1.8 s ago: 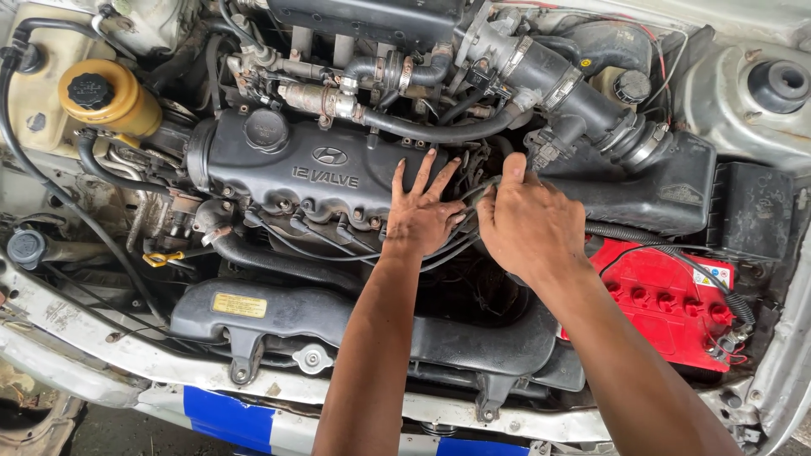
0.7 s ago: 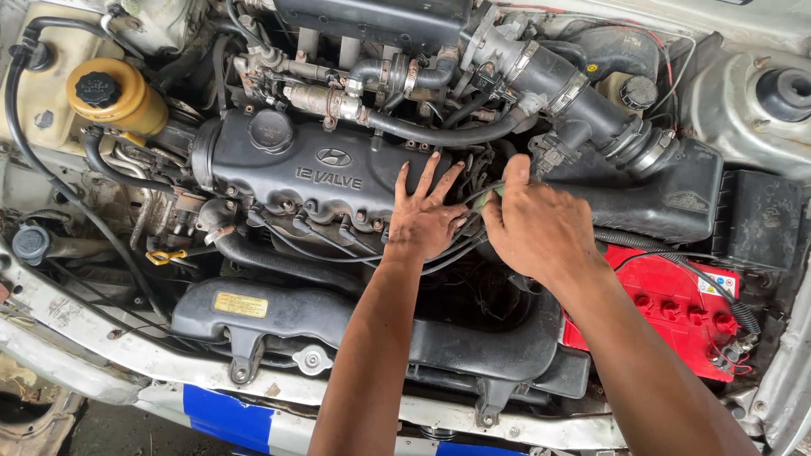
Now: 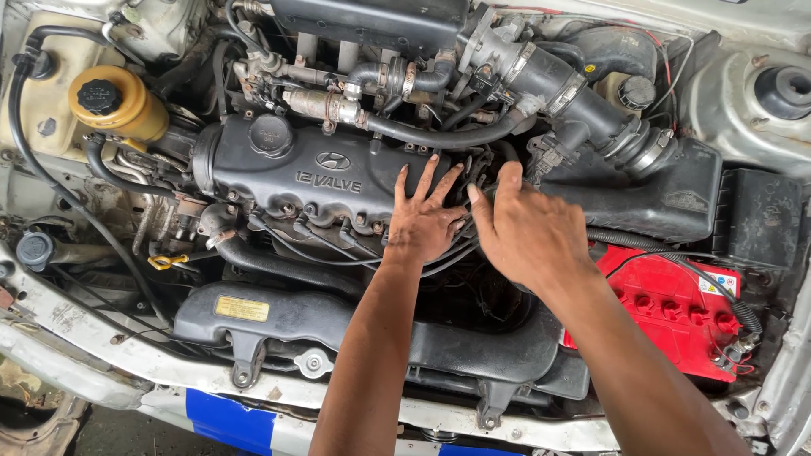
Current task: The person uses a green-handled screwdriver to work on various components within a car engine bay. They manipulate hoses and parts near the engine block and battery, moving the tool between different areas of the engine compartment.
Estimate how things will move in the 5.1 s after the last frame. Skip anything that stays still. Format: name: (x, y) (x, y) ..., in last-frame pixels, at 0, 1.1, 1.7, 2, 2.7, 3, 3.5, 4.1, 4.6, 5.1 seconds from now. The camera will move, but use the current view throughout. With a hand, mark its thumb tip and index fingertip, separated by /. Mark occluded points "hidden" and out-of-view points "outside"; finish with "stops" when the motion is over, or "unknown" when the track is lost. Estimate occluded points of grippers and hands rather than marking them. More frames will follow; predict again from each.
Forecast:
green-handled screwdriver: (490, 195) (480, 212) (492, 207) (492, 207) (497, 212) (479, 223) (532, 170) (503, 176) (480, 176) (470, 166)
left hand: (461, 224)/(464, 214) (459, 226)/(464, 215) (459, 225)/(465, 214) (454, 227)/(464, 214) (446, 228)/(468, 213) (448, 229)/(473, 201) (468, 219)/(468, 163) (471, 216)/(460, 159) (474, 194)/(472, 186) (463, 188)/(463, 186)
right hand: (476, 196)/(506, 189) (491, 196)/(524, 197) (503, 202)/(523, 193) (506, 201)/(527, 183) (509, 203)/(534, 198) (486, 224)/(511, 216) (550, 155)/(571, 151) (514, 166)/(537, 163) (491, 153)/(520, 162) (471, 149)/(498, 143)

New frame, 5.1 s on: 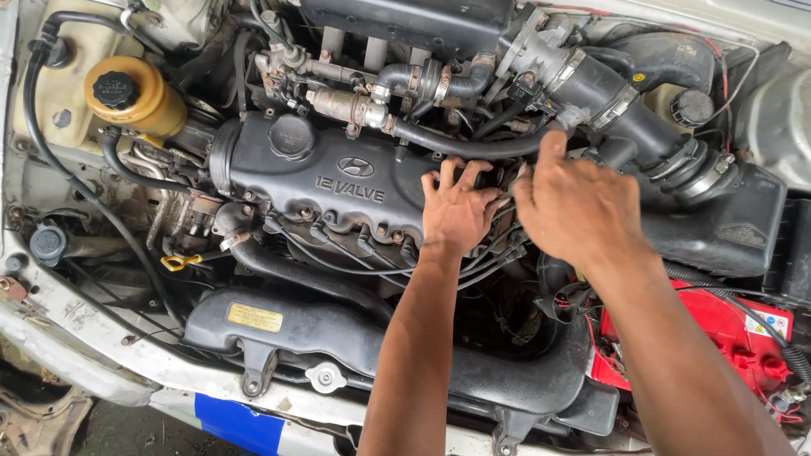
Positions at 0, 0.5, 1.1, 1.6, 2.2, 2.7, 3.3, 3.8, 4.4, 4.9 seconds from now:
green-handled screwdriver: (512, 191) (518, 186) (522, 180) (520, 183) (526, 189) (530, 186) (534, 190) (538, 190) (534, 190) (532, 194)
right hand: (516, 175)/(545, 167) (524, 166)/(571, 154) (536, 167)/(564, 167) (535, 161)/(564, 167) (536, 161)/(573, 170) (545, 177)/(567, 172) (548, 168)/(579, 173) (548, 165)/(581, 176) (540, 161)/(586, 179) (538, 167)/(581, 183)

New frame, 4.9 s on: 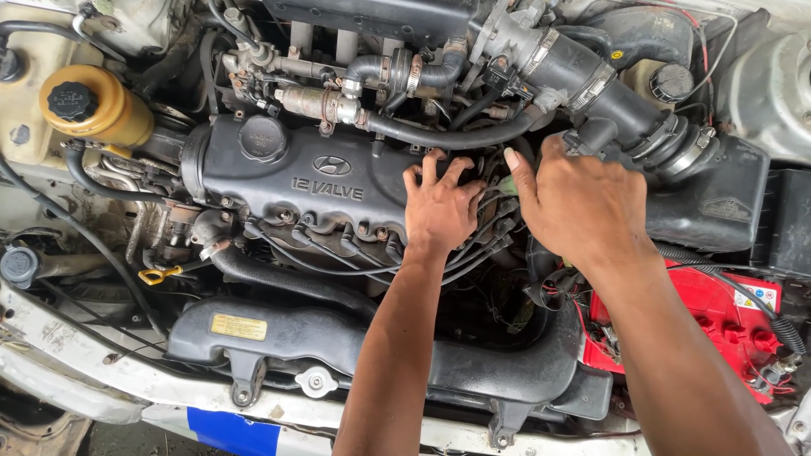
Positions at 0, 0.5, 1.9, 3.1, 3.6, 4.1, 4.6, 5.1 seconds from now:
green-handled screwdriver: (508, 185) (502, 173) (515, 175) (524, 168) (511, 177) (528, 198) (453, 273) (437, 268)
left hand: (479, 201)/(480, 192) (479, 199)/(478, 190) (477, 203)/(481, 189) (478, 197)/(480, 193) (477, 198)/(478, 193) (473, 203)/(487, 183) (398, 265)/(387, 207) (397, 271)/(402, 215)
right hand: (512, 157)/(558, 170) (515, 160)/(546, 155) (526, 152)/(558, 148) (505, 161)/(536, 147) (518, 152)/(551, 158) (538, 177)/(580, 181) (469, 280)/(497, 273) (439, 275)/(469, 267)

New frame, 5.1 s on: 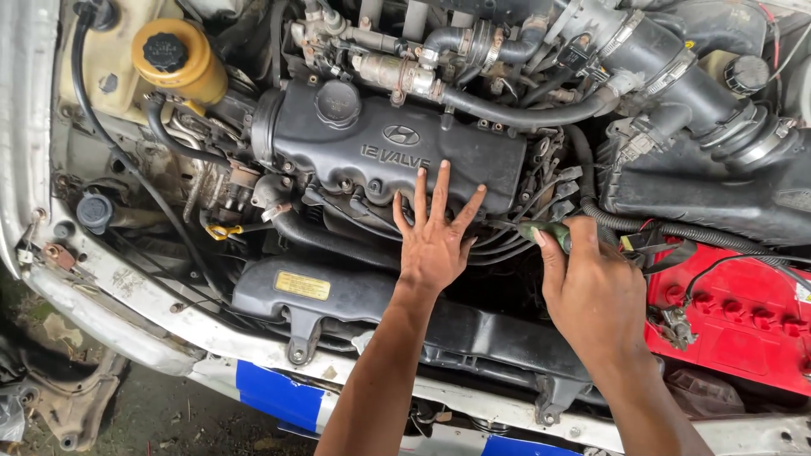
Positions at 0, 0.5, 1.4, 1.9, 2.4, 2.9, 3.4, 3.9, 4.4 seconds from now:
green-handled screwdriver: (535, 232) (540, 213) (527, 215) (522, 222) (524, 224) (528, 226) (523, 227) (530, 225) (535, 226)
left hand: (469, 242)/(483, 186) (506, 233)/(516, 189) (503, 222)/(509, 181) (502, 226)/(506, 179) (503, 227)/(507, 180) (507, 225)/(510, 180) (505, 227)/(509, 180) (506, 226)/(508, 181) (511, 225)/(506, 179)
right hand: (539, 238)/(568, 233) (519, 217)/(563, 220) (512, 213)/(521, 199) (522, 225)/(529, 202) (525, 234)/(532, 207) (533, 236)/(541, 213) (538, 239)/(525, 198) (524, 226)/(539, 209) (544, 210)/(568, 210)

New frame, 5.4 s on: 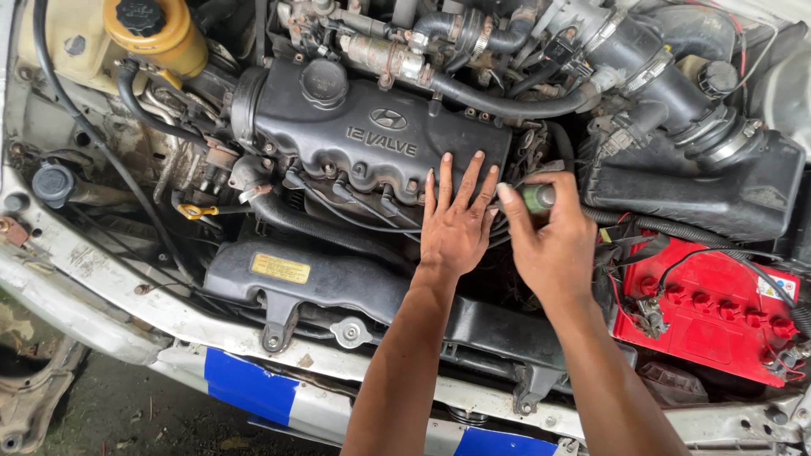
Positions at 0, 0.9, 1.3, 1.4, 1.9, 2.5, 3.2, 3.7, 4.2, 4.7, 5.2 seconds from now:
green-handled screwdriver: (530, 199) (423, 166) (384, 155) (378, 150) (394, 144) (384, 152) (390, 149) (396, 150) (395, 147) (401, 141) (390, 159)
left hand: (493, 209)/(495, 165) (412, 180)/(395, 140) stops
right hand: (500, 194)/(530, 188) (450, 142)/(459, 138) (401, 141)/(383, 109) (397, 134)/(388, 80) (414, 125)/(412, 86) (391, 141)/(389, 109) (404, 137)/(394, 95) (398, 138)/(411, 97) (401, 127)/(402, 95) (416, 118)/(405, 77) (409, 149)/(391, 100)

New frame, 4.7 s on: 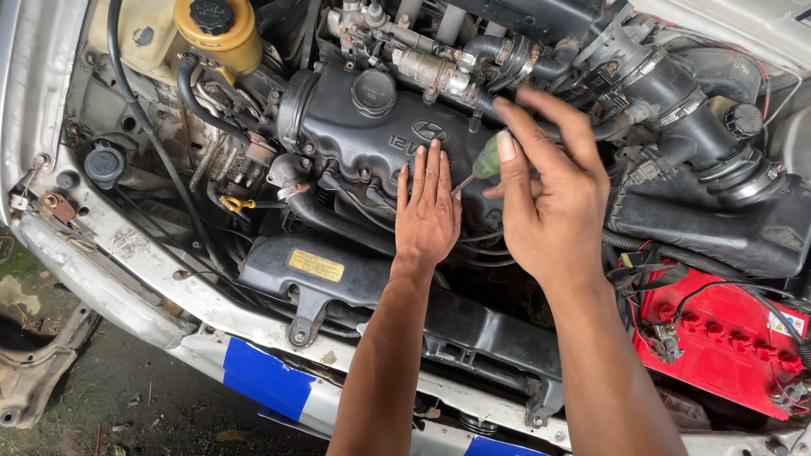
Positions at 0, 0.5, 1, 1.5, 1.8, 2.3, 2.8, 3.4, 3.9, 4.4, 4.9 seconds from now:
green-handled screwdriver: (488, 161) (480, 177) (473, 179) (485, 179) (465, 182) (472, 155) (478, 155) (476, 158) (475, 151) (402, 142) (237, 108)
left hand: (458, 193)/(443, 152) (457, 194)/(441, 152) (454, 196)/(442, 152) (456, 197)/(442, 153) (455, 194)/(441, 151) (454, 193)/(439, 149) (452, 191)/(445, 150) (452, 189)/(442, 147) (449, 185)/(435, 143) (411, 183)/(399, 141) (300, 161)/(258, 124)
right hand: (506, 142)/(500, 105) (500, 169)/(488, 125) (483, 177)/(470, 136) (496, 175)/(511, 126) (482, 176)/(474, 141) (490, 141)/(493, 120) (467, 146)/(479, 129) (477, 142)/(490, 132) (498, 134)/(507, 130) (424, 133)/(438, 117) (255, 106)/(249, 86)

